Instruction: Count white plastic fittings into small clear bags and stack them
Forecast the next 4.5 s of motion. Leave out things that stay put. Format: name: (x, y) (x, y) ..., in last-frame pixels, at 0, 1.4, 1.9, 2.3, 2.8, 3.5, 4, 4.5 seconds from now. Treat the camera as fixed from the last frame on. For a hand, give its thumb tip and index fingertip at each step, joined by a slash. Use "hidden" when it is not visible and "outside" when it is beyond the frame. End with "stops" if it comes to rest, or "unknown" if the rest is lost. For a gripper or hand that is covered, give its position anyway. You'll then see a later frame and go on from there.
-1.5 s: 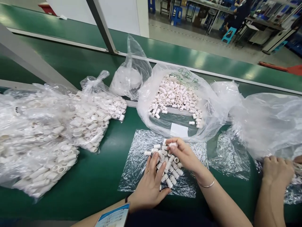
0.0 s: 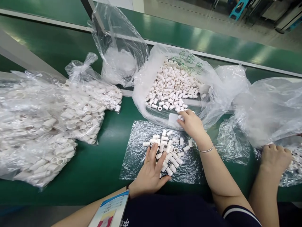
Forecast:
white plastic fitting: hidden (190, 107) (182, 135) hidden hidden hidden hidden hidden
right hand: (180, 119)/(178, 115) (190, 109)/(189, 105) (181, 135)/(180, 137) (187, 114)/(182, 109) (187, 112)/(182, 109) (179, 112)/(176, 109) (180, 110)/(179, 114) (172, 110)/(170, 106)

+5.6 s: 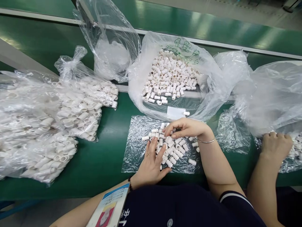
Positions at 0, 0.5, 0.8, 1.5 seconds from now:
right hand: (171, 136)/(167, 135) (175, 105)/(168, 104) (165, 104)/(162, 101) (157, 104)/(159, 96)

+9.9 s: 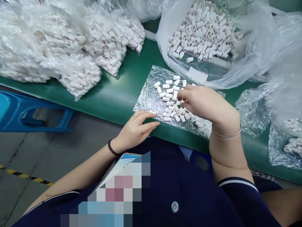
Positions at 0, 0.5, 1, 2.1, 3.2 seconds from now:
large open plastic bag of white fittings: (205, 37) (205, 37) (205, 37) (205, 37) (204, 44)
small pile of white plastic fittings: (177, 101) (182, 98) (180, 98) (184, 100) (179, 101)
left hand: (154, 124)/(160, 122) (169, 121)/(179, 112) (165, 121)/(167, 94) (170, 101)/(174, 82) unknown
right hand: (183, 100)/(181, 102) (175, 123)/(177, 111) (179, 122)/(200, 104) (198, 112)/(213, 97) (251, 53)/(258, 44)

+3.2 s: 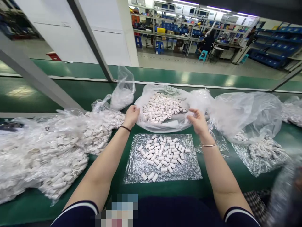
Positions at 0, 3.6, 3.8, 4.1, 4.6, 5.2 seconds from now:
small empty clear plastic bag: hidden hidden (189, 181) (163, 167) (155, 164) (144, 159)

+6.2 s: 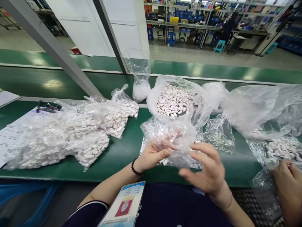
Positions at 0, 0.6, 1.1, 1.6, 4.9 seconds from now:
small empty clear plastic bag: (170, 137) (189, 144) (201, 165) (180, 152) (189, 135)
left hand: (169, 151)/(174, 149) (164, 135)/(161, 140) (181, 183)/(182, 174) (150, 140)/(154, 163) (165, 137)/(186, 135)
right hand: (184, 161)/(192, 150) (213, 140)/(212, 143) unknown

